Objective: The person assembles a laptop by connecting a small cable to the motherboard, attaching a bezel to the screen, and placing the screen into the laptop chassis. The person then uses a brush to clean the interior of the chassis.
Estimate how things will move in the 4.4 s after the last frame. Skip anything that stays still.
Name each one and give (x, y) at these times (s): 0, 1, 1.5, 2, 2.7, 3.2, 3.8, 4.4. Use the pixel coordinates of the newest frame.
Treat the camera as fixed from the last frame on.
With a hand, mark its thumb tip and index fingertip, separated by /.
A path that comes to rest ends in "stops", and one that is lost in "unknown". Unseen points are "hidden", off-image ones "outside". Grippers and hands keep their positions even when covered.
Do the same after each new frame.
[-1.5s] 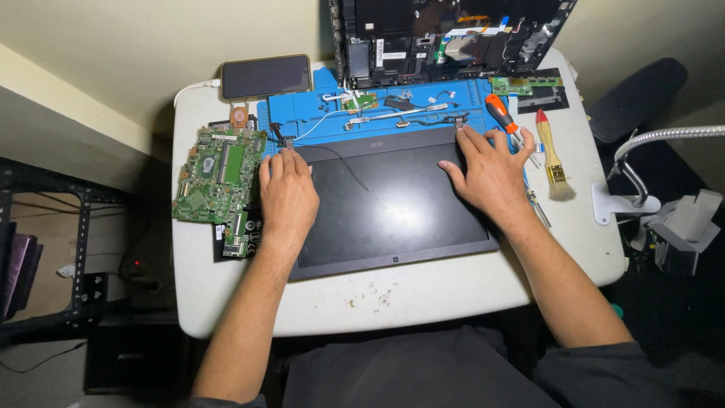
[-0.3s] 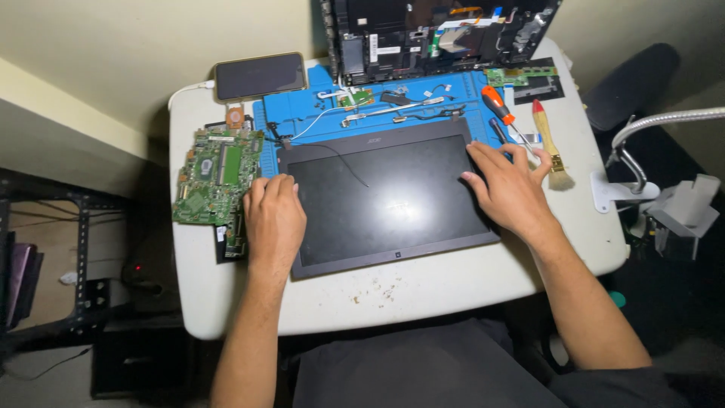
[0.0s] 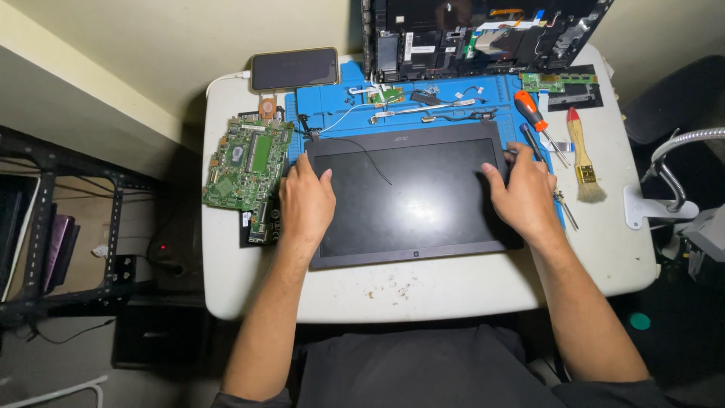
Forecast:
Acer laptop screen assembly: (408, 197) (414, 186) (419, 181) (418, 196) (419, 195) (418, 192) (419, 190) (429, 179)
left hand: (325, 172)/(304, 158) (302, 162)/(297, 155) (308, 168)/(302, 159) (297, 189)/(299, 179) (339, 98)/(345, 96) (298, 168)/(295, 153) (300, 183)/(293, 175) (308, 199)/(310, 198)
right hand: (487, 167)/(512, 150) (520, 134)/(520, 127) (532, 132)/(530, 126) (537, 172)/(522, 165) (540, 178)/(521, 172) (535, 173)/(516, 167) (529, 170)/(515, 165) (542, 162)/(528, 158)

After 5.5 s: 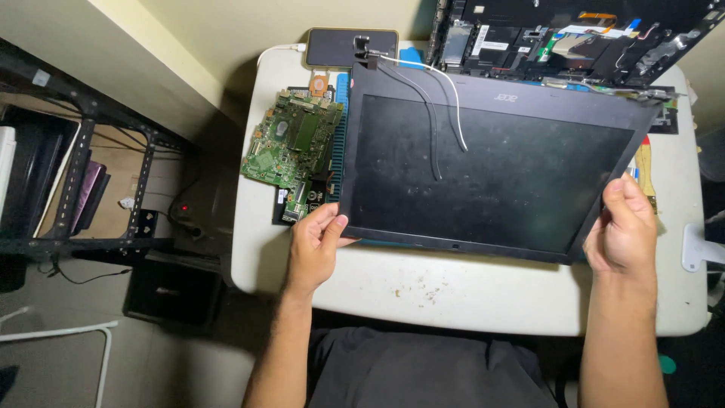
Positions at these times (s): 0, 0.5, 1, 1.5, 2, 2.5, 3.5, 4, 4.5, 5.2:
Acer laptop screen assembly: (487, 170) (457, 176) (450, 160) (445, 144) (443, 150) (495, 160) (483, 178) (471, 204) (471, 205) (478, 195)
left hand: (343, 219)/(344, 213) (324, 203)/(333, 223) (323, 200)/(329, 225) (319, 198)/(328, 223) (310, 197)/(318, 222) (338, 206)/(344, 194) (341, 168)/(328, 196) (342, 187)/(344, 186) (349, 187)/(356, 196) (291, 201)/(303, 204)
right hand: (615, 179)/(598, 163) (604, 182)/(580, 164) (580, 197)/(567, 184) (581, 201)/(571, 188) (602, 216)/(576, 209) (636, 209)/(610, 191) (616, 213)/(590, 203) (609, 223)/(594, 205) (666, 225)/(586, 217) (612, 243)/(624, 236)

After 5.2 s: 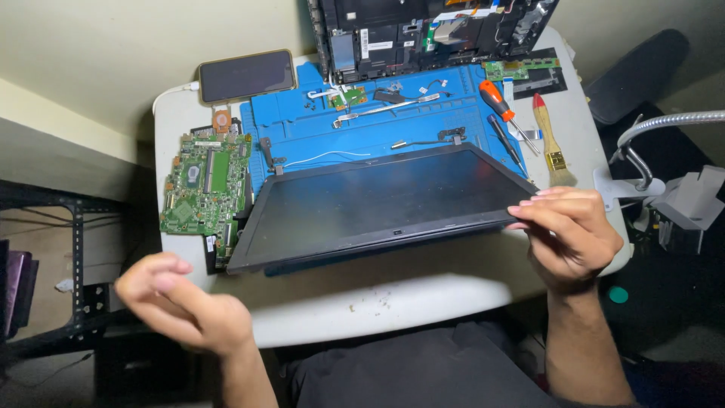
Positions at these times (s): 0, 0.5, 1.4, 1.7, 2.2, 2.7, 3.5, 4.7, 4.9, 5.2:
Acer laptop screen assembly: (385, 202) (405, 201) (404, 205) (386, 206) (296, 240) (244, 263) (373, 216) (360, 160) (352, 168) (359, 144)
left hand: (177, 271)/(198, 266) (478, 208)/(484, 205) (406, 222)/(399, 213) (383, 227)/(373, 213) (298, 239)/(292, 231) (269, 250)/(250, 241) (299, 267)/(296, 230) (279, 183)/(247, 161) (281, 183)/(257, 171) (250, 164)/(252, 161)
right hand: (510, 218)/(518, 209) (508, 208)/(511, 203) (438, 207)/(435, 206) (438, 208)/(433, 207) (320, 236)/(310, 229) (317, 234)/(311, 234) (402, 286)/(431, 240) (511, 150)/(529, 131) (502, 149)/(519, 133) (506, 127)/(515, 104)

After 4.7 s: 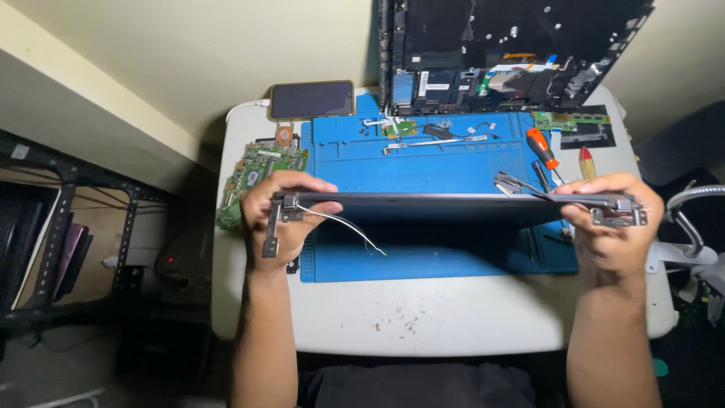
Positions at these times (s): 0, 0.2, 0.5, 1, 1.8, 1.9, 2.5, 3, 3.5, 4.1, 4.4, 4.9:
Acer laptop screen assembly: (442, 209) (438, 211) (432, 190) (424, 206) (422, 234) (419, 235) (425, 227) stops
left hand: (341, 210)/(318, 187) (344, 210)/(325, 197) (313, 188)/(313, 185) (310, 218)/(318, 213) (323, 234)/(316, 220) (324, 232)/(315, 219) (326, 231)/(316, 216) (325, 228)/(316, 214) (330, 218)/(323, 206) (331, 219)/(334, 212) (328, 214)/(334, 205) (404, 215)/(378, 181)
right hand: (562, 209)/(582, 194) (552, 207)/(571, 194) (558, 186)/(567, 165) (541, 196)/(535, 187) (510, 228)/(525, 211) (503, 225)/(518, 212) (472, 169)/(476, 164) (473, 152)/(480, 153) (494, 166)/(504, 139) (500, 145)/(503, 141) (500, 147)/(505, 144) (422, 254)/(412, 234)

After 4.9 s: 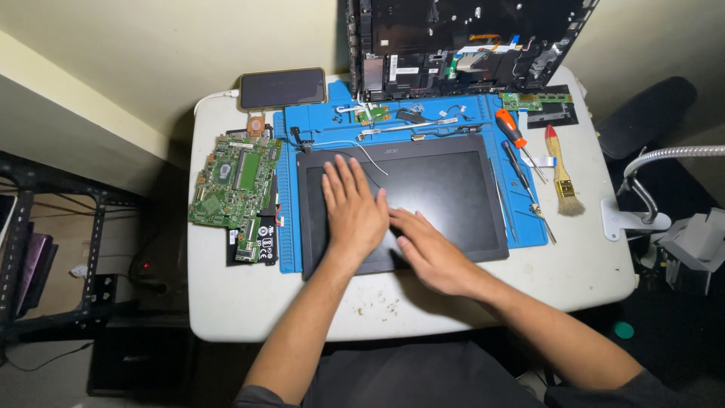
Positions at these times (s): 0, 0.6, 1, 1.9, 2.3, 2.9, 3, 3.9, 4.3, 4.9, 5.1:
black laptop chassis with ribbon cables: (464, 43) (464, 43) (464, 43) outside (400, 155) (413, 286) (409, 288) (395, 277) (391, 263) (408, 242) (408, 242)
wooden brush with red tip: (561, 171) (561, 171) (561, 171) (561, 171) (561, 171) (561, 171) (561, 171) (561, 171) (561, 171) (573, 190) (581, 193)
left hand: (384, 198)/(356, 165) (400, 232)/(401, 248) (368, 84)/(349, 53) (369, 48)/outside (272, 183)/(254, 155) (308, 300)/(294, 274) (299, 306)/(290, 279) (286, 302)/(283, 274) (283, 291)/(279, 262) (303, 268)/(300, 247) (314, 263)/(306, 246)
right hand: (403, 234)/(392, 215) (429, 249)/(413, 233) (570, 71)/(555, 80) (576, 40)/outside (536, 161)/(541, 130) (524, 284)/(520, 261) (521, 288)/(517, 264) (370, 183)/(367, 171) (372, 165)/(372, 159) (567, 218)/(582, 205) (576, 223)/(599, 204)

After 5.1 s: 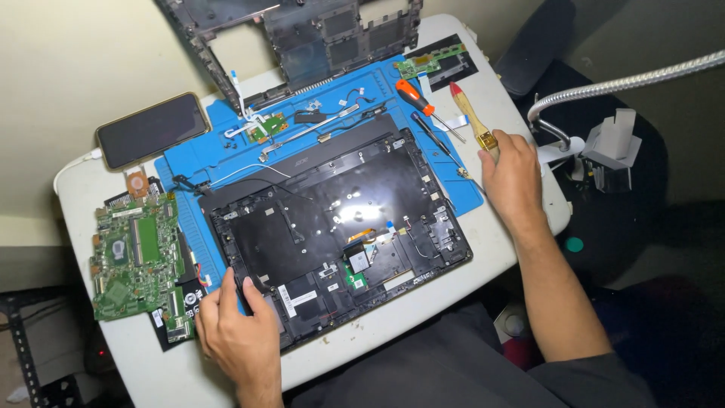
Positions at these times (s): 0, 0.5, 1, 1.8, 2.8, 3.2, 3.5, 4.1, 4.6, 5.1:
wooden brush with red tip: (477, 125) (361, 213) (393, 106) (415, 90) (407, 90) (384, 82) (395, 92) (390, 73) (341, 97) (290, 135)
left hand: (243, 285)/(229, 271) (337, 276)/(313, 234) (387, 122)/(378, 122) (408, 120)/(397, 122) (394, 106)/(382, 104) (380, 111)/(372, 108) (395, 118)/(383, 117) (391, 95)/(381, 96) (349, 121)/(338, 121) (306, 152)/(301, 151)
right hand: (482, 154)/(497, 129) (402, 235)/(396, 212) (392, 217)/(391, 175) (392, 213)/(388, 175) stops

